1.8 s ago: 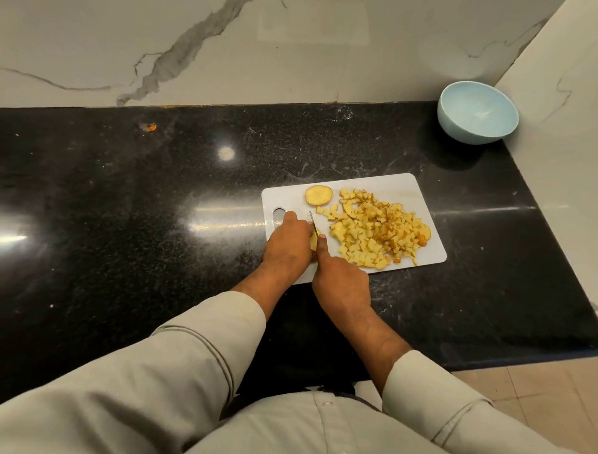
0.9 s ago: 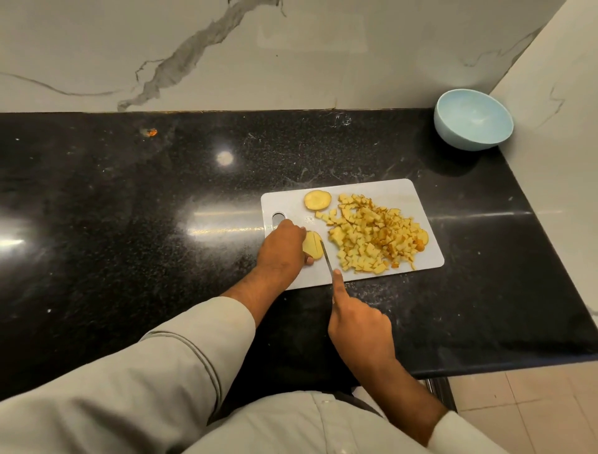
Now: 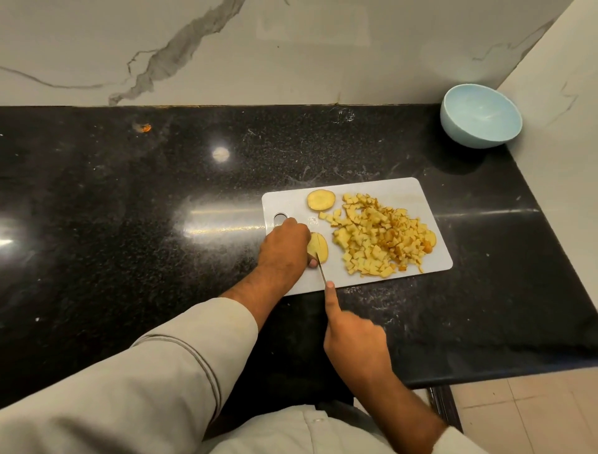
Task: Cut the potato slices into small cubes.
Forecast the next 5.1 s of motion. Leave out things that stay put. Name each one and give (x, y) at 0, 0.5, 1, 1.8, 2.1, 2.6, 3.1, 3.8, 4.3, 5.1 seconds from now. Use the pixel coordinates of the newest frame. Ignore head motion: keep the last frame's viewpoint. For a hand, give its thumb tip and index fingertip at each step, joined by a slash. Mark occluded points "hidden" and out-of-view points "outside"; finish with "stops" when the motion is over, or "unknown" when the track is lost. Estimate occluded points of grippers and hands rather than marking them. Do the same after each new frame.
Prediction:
small kitchen knife: (325, 279) (318, 248) (313, 257) (310, 253) (308, 253) (315, 279) (351, 290) (349, 270) (340, 268) (340, 268)
left hand: (316, 260)/(303, 245) (301, 252)/(297, 259) (305, 253)/(299, 256) (306, 254)/(301, 248) (303, 252)/(297, 256) (293, 252)/(292, 256) (306, 258)/(326, 231) (328, 261)/(309, 243) (305, 266)/(299, 227) (322, 271)/(307, 232)
right hand: (332, 319)/(332, 273) (320, 278)/(323, 240) (319, 294)/(318, 251) (315, 287)/(316, 246) (314, 287)/(314, 247) (322, 319)/(319, 274) (354, 323)/(362, 285) (353, 299)/(356, 262) (346, 297)/(349, 259) (344, 297)/(348, 260)

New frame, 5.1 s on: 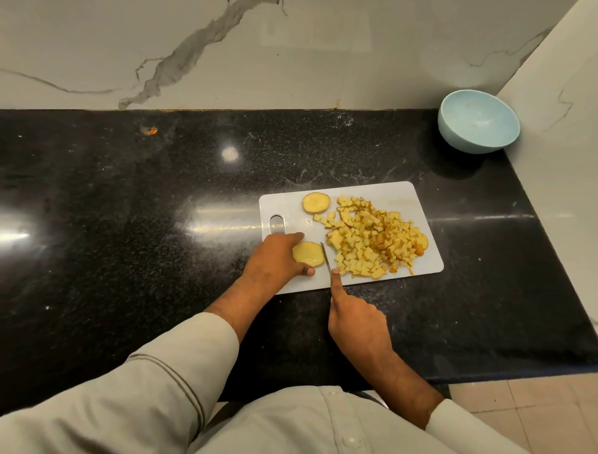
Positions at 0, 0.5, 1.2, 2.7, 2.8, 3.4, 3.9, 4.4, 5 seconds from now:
small kitchen knife: (331, 269) (327, 261) (324, 271) (329, 278) (320, 263) (313, 267) (316, 273) (304, 261) (308, 267)
left hand: (313, 271)/(301, 233) (318, 264)/(310, 243) (319, 259)/(308, 244) (308, 258)/(297, 249) (305, 256)/(300, 251) (304, 257)/(300, 249) (299, 258)/(297, 246) (293, 258)/(294, 260) (296, 262)/(292, 267)
right hand: (334, 297)/(339, 261) (332, 289)/(335, 252) (330, 308)/(331, 266) (334, 314)/(336, 273) (326, 296)/(327, 256) (318, 302)/(319, 260) (321, 307)/(323, 267) (312, 297)/(311, 255) (316, 299)/(315, 258)

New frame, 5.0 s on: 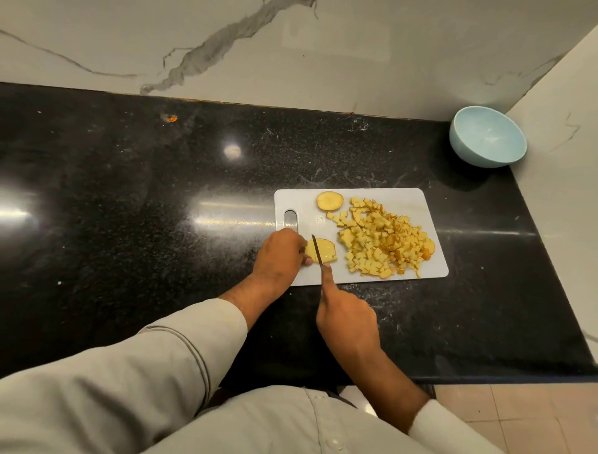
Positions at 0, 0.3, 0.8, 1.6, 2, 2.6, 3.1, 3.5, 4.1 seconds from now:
small kitchen knife: (320, 262) (312, 256) (314, 261) (310, 264) (330, 250) (337, 246) (337, 249) (344, 250) (351, 235)
potato slice: (320, 250) (320, 250) (323, 252) (321, 251) (335, 243) hidden hidden hidden hidden
potato slice: (329, 201) (329, 201) (329, 201) (329, 201) (329, 201) (333, 203) (327, 191) (310, 209) (318, 237)
left hand: (308, 257)/(304, 262) (304, 254)/(303, 264) (298, 249)/(303, 252) (296, 262)/(297, 260) (294, 254)/(298, 243) (320, 205)/(338, 180) (323, 197)/(327, 175) (301, 213)/(303, 193) (324, 249)/(316, 223)
right hand: (326, 294)/(328, 254) (317, 289)/(319, 250) (319, 297)/(321, 255) (321, 296)/(319, 258) (340, 279)/(338, 245) (346, 273)/(344, 240) (347, 275)/(345, 242) (353, 273)/(353, 240) (354, 257)/(357, 225)

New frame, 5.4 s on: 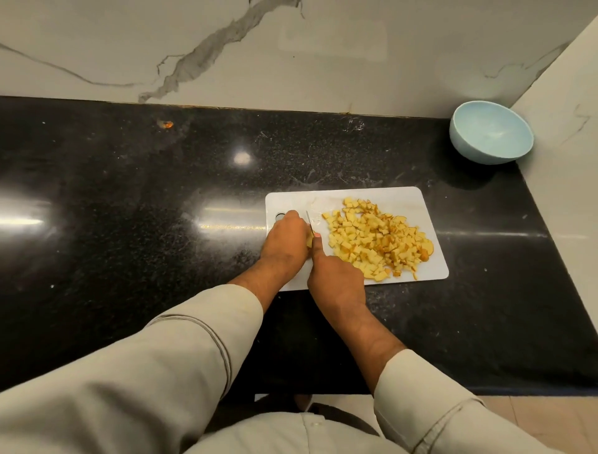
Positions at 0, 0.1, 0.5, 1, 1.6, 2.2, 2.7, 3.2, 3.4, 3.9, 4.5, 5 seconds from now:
small kitchen knife: (313, 233) (312, 230) (316, 248) (328, 266) (309, 230) (321, 279) (308, 239) (309, 249) (316, 275) (307, 241) (303, 238) (313, 277)
left hand: (309, 235)/(302, 234) (307, 232)/(301, 231) (312, 243)/(304, 234) (310, 245)/(303, 230) (304, 232)/(300, 243) (311, 244)/(300, 227) (301, 245)/(299, 244) (299, 243)/(297, 239) (304, 244)/(299, 234) (296, 243)/(294, 249) (292, 241)/(292, 240) (292, 241)/(292, 241)
right hand: (323, 263)/(320, 226) (322, 258)/(318, 224) (324, 281)/(323, 240) (335, 303)/(336, 261) (317, 260)/(315, 225) (331, 315)/(329, 271) (319, 267)/(315, 230) (317, 278)/(315, 239) (325, 311)/(324, 267) (317, 269)/(314, 231) (311, 265)/(308, 231) (323, 313)/(321, 270)

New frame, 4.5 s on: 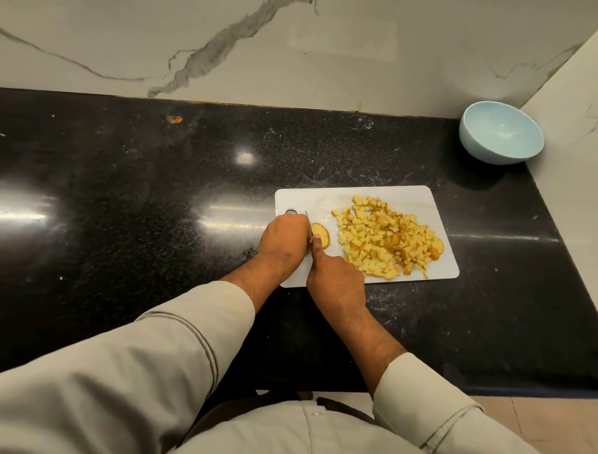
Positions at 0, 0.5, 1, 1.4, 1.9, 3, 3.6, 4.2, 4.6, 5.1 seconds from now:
small kitchen knife: (312, 234) (323, 273) (340, 264) (346, 257) (338, 252) (340, 248) (326, 238) (333, 275) (326, 241) (323, 246)
left hand: (301, 237)/(302, 236) (301, 238)/(301, 238) (298, 239)/(329, 231) (319, 246)/(321, 226) (316, 251)/(314, 228) (322, 246)/(317, 224) (318, 240)/(314, 228) (323, 246)/(315, 225) (316, 248)/(313, 228) (319, 245)/(315, 230)
right hand: (320, 261)/(318, 227) (332, 310)/(331, 266) (344, 298)/(351, 259) (348, 285)/(355, 247) (346, 280)/(348, 243) (348, 279)/(349, 242) (332, 266)/(332, 229) (340, 312)/(340, 270) (335, 271)/(334, 233) (331, 275)/(330, 238)

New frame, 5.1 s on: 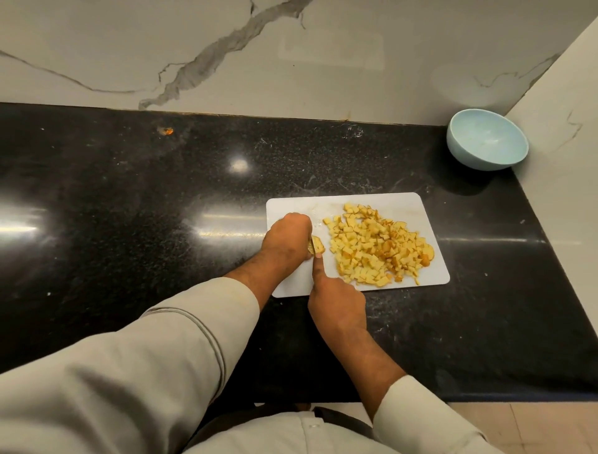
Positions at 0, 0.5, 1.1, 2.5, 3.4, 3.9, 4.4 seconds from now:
small kitchen knife: (315, 255) (327, 266) (308, 247) (312, 269) (316, 253) (307, 255) (336, 237)
left hand: (310, 253)/(306, 239) (307, 255)/(302, 233) (304, 251)/(300, 244) (301, 249)/(295, 240) (294, 259)/(287, 248) (300, 255)/(293, 223) (315, 252)/(304, 220)
right hand: (323, 283)/(322, 246) (333, 295)/(335, 257) (320, 276)/(314, 239) (324, 301)/(320, 261) (327, 283)/(321, 246) (321, 285)/(314, 246) (347, 272)/(344, 232)

